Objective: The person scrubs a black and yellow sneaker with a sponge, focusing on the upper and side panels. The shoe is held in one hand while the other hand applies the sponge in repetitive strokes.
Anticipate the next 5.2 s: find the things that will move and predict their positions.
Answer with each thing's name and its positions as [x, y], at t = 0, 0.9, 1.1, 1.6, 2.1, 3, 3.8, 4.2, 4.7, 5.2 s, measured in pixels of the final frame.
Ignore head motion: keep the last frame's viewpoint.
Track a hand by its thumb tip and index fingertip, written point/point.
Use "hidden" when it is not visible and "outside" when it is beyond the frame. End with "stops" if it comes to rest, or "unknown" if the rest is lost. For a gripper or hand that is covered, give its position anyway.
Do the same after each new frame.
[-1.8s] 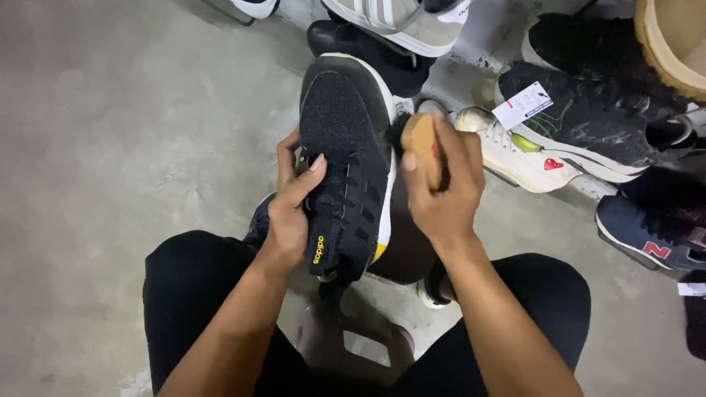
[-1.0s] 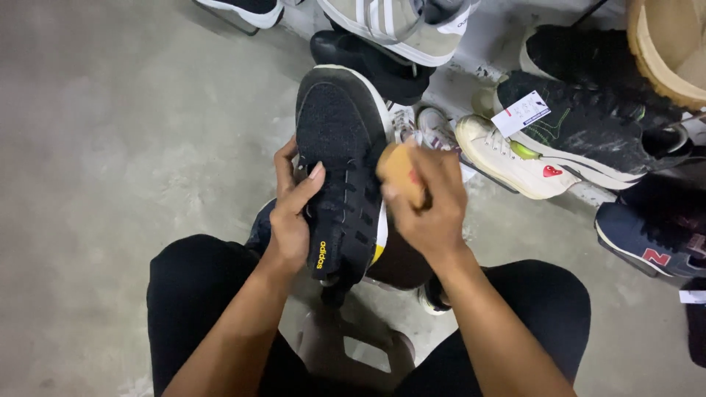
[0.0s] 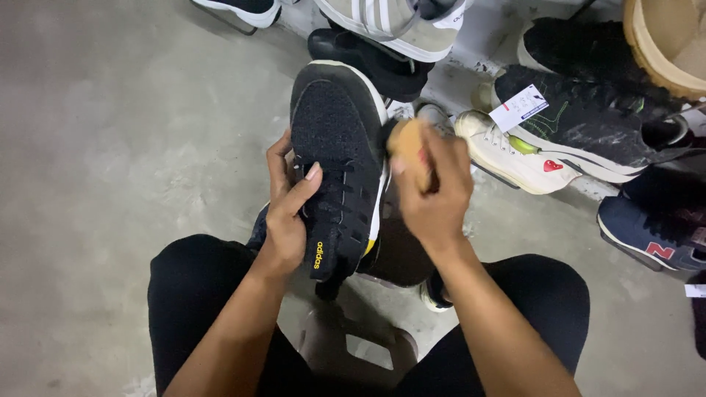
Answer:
tan oval scrubbing brush: [409, 152] [390, 163] [421, 131] [398, 151] [425, 125] [425, 119] [420, 121] [412, 136] [419, 129] [403, 148]
left hand: [322, 175]/[306, 130] [317, 175]/[306, 128] [318, 174]/[311, 132] [317, 176]/[300, 124] [333, 189]/[309, 127] [349, 196]/[325, 139] [341, 191]/[314, 131] [341, 189]/[315, 130] [331, 186]/[310, 130] [324, 182]/[308, 134]
right hand: [400, 159]/[428, 125] [373, 171]/[405, 130] [409, 132]/[439, 100] [384, 163]/[416, 122] [415, 125]/[443, 88] [415, 122]/[446, 90] [410, 123]/[440, 87] [400, 140]/[429, 103] [410, 130]/[436, 94] [387, 153]/[416, 114]

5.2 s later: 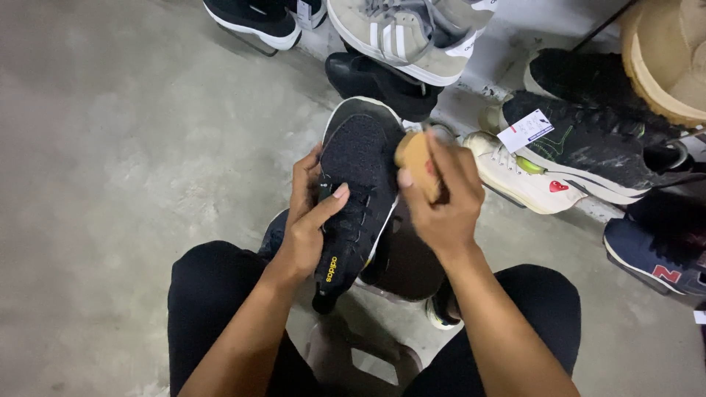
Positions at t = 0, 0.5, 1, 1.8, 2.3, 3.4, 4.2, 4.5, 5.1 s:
black and yellow Adidas sneaker: [356, 192] [356, 191] [354, 192] [351, 189] [347, 189] [335, 184] [336, 183] [348, 187] [343, 194]
tan oval scrubbing brush: [417, 164] [428, 152] [410, 170] [418, 160] [409, 164] [397, 177] [390, 184] [392, 184] [384, 183]
left hand: [344, 193]/[330, 149] [346, 193]/[336, 149] [337, 190]/[328, 146] [335, 186]/[325, 146] [327, 181]/[324, 147] [302, 172]/[302, 151] [308, 162]/[308, 145] [325, 165]/[320, 146] [333, 169]/[316, 145]
right hand: [402, 168]/[431, 134] [419, 154]/[446, 125] [396, 177]/[425, 142] [407, 164]/[436, 131] [396, 171]/[427, 136] [386, 184]/[408, 149] [380, 195]/[397, 159] [380, 190]/[401, 155] [372, 190]/[390, 159]

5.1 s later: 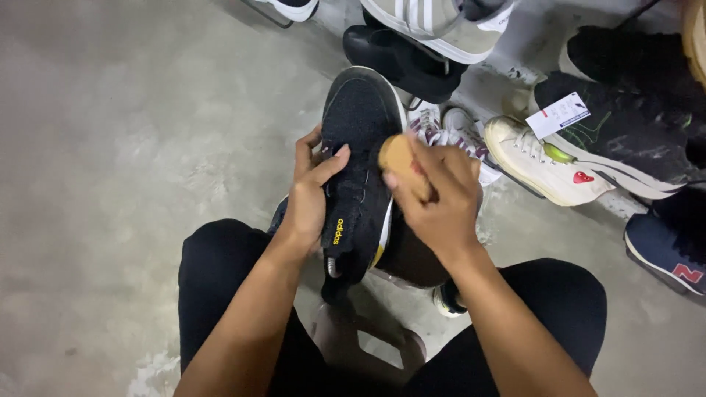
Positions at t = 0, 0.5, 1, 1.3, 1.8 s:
tan oval scrubbing brush: [404, 165] [395, 169] [394, 177] [386, 188] [399, 175]
left hand: [351, 148]/[332, 124] [348, 146]/[327, 122] [347, 149]/[327, 125] [341, 145]/[325, 128] [346, 133]/[333, 123]
right hand: [391, 173]/[412, 140] [390, 181]/[405, 143] [386, 188]/[398, 150] [377, 196]/[385, 158] [397, 187]/[407, 148]

